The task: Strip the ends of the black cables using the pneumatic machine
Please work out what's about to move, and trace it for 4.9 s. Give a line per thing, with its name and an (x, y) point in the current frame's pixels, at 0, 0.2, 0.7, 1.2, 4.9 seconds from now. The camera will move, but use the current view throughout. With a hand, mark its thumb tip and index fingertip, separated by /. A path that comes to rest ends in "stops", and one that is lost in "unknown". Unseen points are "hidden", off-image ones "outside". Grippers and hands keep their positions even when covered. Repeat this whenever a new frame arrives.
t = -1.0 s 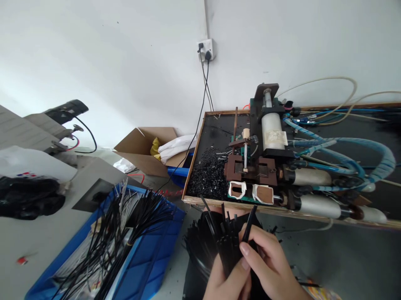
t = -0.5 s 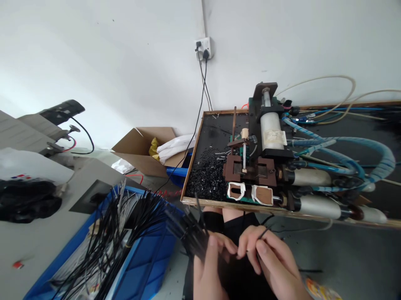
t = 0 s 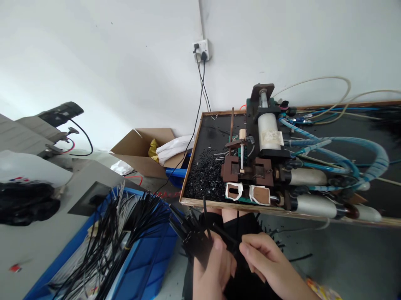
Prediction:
single black cable: (231, 239) (230, 241) (230, 242) (229, 242) (243, 213)
right hand: (239, 241)/(254, 270) (241, 243)/(252, 270) (237, 243)/(250, 270) (237, 242)/(247, 268) (251, 213)/(256, 233)

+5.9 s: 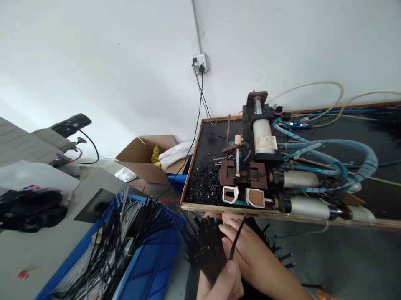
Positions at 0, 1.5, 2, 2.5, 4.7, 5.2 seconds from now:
bundle of black cables: (210, 253) hidden (192, 254) (195, 248) hidden hidden
single black cable: (236, 239) (248, 243) (247, 252) (230, 256) (240, 215) (240, 217)
right hand: (224, 243)/(212, 233) (246, 255)/(236, 262) (256, 266)/(255, 286) (236, 262)/(237, 283) (242, 221)/(242, 238) (242, 222)/(240, 237)

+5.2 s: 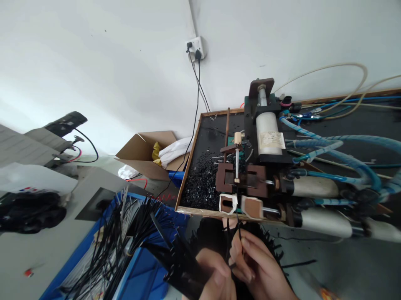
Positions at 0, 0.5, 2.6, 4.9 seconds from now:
bundle of black cables: hidden outside hidden (214, 295)
single black cable: (239, 229) (242, 241) hidden hidden
right hand: (241, 237)/(239, 253) (239, 254)/(235, 263) unknown

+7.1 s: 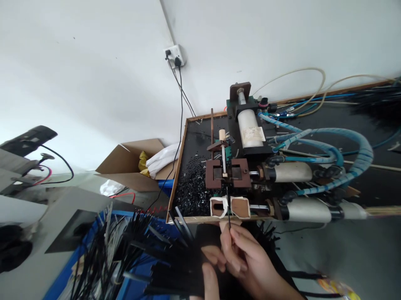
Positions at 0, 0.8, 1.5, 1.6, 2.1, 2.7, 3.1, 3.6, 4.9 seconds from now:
bundle of black cables: hidden hidden (189, 278) (185, 275) (185, 268) (167, 276) (151, 268) (153, 271) hidden
single black cable: hidden hidden (236, 233) (237, 233) (228, 233) (190, 248) (223, 217) (230, 213) (230, 214)
right hand: (229, 228)/(227, 252) (221, 242)/(236, 258) (233, 240)/(225, 248) (235, 230)/(228, 242) (222, 247)/(228, 261) (188, 261)/(188, 271) (224, 230)/(214, 241) (232, 220)/(225, 231) (233, 222)/(228, 231)

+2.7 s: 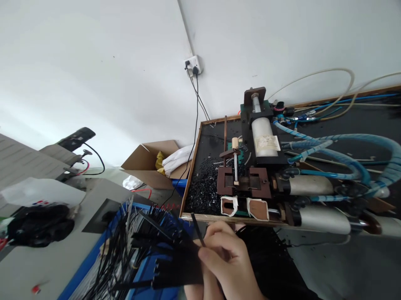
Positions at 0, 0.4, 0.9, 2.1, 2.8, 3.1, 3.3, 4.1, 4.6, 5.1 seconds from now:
bundle of black cables: (179, 262) (167, 249) (169, 251) hidden (172, 255) (172, 256) (171, 257) (173, 261) (175, 262) (177, 260)
single black cable: (200, 238) (232, 215) (239, 212) (238, 213) (240, 210) (239, 211) (239, 213) (242, 213) (243, 214) (239, 215)
left hand: (212, 242)/(210, 249) (194, 238)/(202, 244) (200, 237)/(205, 244) unknown
right hand: (198, 249)/(198, 258) (233, 226)/(223, 235) (240, 218)/(233, 228) (241, 219)/(236, 228) (244, 219)/(238, 227) (241, 220)/(237, 229) (239, 222)/(237, 230) (244, 223)/(242, 231) (245, 222)/(242, 231) (243, 220)/(240, 228)

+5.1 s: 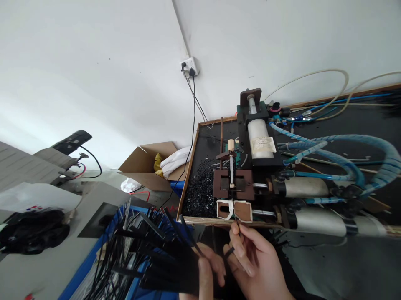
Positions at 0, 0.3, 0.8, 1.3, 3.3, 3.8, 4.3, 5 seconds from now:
bundle of black cables: (172, 267) (171, 268) (171, 268) (171, 269) hidden outside (161, 297) (169, 288)
single black cable: (236, 218) (236, 216) (237, 229) (237, 221) (236, 249) (216, 293) (219, 297) hidden
right hand: (239, 224)/(236, 232) (237, 225)/(233, 233) (238, 234)/(233, 250) (238, 228)/(235, 239) (238, 265)/(230, 281) outside outside (254, 243)/(255, 253)

